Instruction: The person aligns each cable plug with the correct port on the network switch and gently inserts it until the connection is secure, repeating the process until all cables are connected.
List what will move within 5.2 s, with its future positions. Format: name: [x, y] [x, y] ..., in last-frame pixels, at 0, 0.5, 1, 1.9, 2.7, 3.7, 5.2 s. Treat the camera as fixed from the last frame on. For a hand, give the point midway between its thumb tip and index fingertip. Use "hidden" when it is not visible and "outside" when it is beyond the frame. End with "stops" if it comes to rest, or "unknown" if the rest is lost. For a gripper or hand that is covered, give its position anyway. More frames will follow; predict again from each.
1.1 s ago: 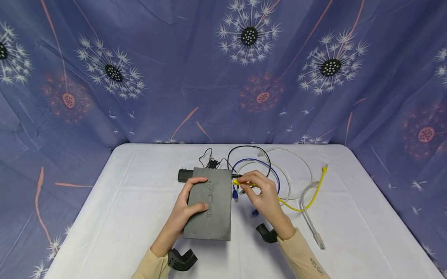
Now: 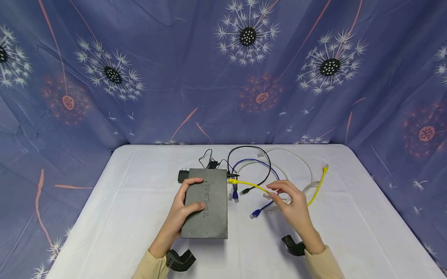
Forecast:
yellow ethernet cable: [267, 193] [283, 203] stops
short gray ethernet cable: [306, 188] [306, 188] [306, 188] [306, 188] [302, 209] [297, 200] [288, 196]
right hand: [274, 191] [291, 198] [304, 203] [308, 215] [308, 222] [301, 206] [290, 195]

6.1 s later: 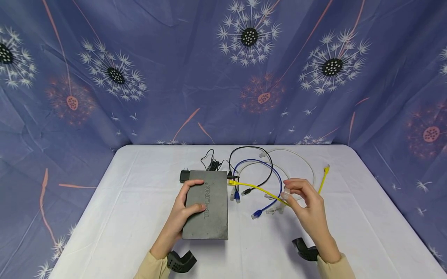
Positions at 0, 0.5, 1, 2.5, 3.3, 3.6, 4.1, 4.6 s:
short gray ethernet cable: [284, 194] [277, 194] [275, 195] [278, 177] [280, 177] [310, 191] [308, 187] [301, 193]
right hand: [290, 192] [287, 190] [290, 183] [280, 174] [280, 178] [275, 183] [267, 188] [260, 193]

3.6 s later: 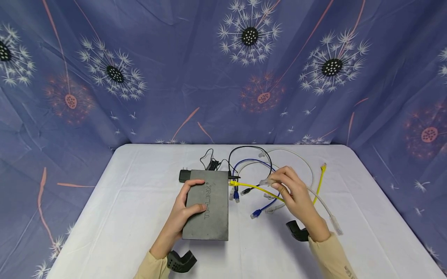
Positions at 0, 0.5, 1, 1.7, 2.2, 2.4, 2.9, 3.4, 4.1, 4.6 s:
short gray ethernet cable: [309, 191] [307, 187] [301, 193] [294, 195] [293, 195] [292, 194] [290, 194] [250, 193] [252, 194] [288, 192]
right hand: [275, 183] [267, 188] [260, 193] [254, 192] [252, 193] stops

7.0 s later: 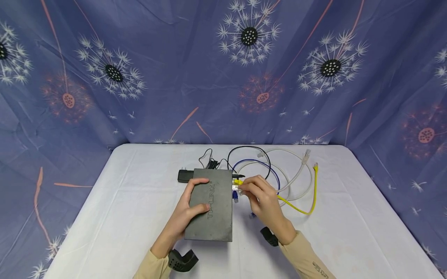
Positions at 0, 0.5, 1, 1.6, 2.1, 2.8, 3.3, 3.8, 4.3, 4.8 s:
dark gray network switch: [210, 205] [211, 203] [211, 196] [207, 190] stops
short gray ethernet cable: [284, 188] [283, 185] [283, 179] [266, 171] stops
left hand: [213, 193] [213, 192] [212, 186] [207, 181] stops
right hand: [245, 189] [245, 186] [248, 183] [262, 188] [270, 197] [277, 209] [279, 212] [278, 213] [277, 221] [276, 222]

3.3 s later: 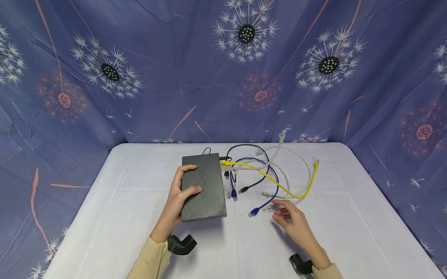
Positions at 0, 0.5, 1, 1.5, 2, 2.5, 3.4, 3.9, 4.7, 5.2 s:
dark gray network switch: [203, 187] [203, 186] [203, 187] [203, 189] [204, 189] [203, 190] [206, 194] [208, 197] [211, 198] [212, 198]
light gray ethernet cable: [275, 166] [275, 166] [276, 168] [276, 170] [276, 174] [276, 181] [277, 200] [267, 193] [255, 191] [252, 191]
left hand: [202, 178] [202, 177] [202, 178] [202, 179] [202, 180] [203, 181] [207, 185] [210, 186] stops
right hand: [278, 210] [277, 212] [276, 220] [275, 221] [273, 215] [273, 209] [270, 197] [262, 191] [251, 190] [247, 190]

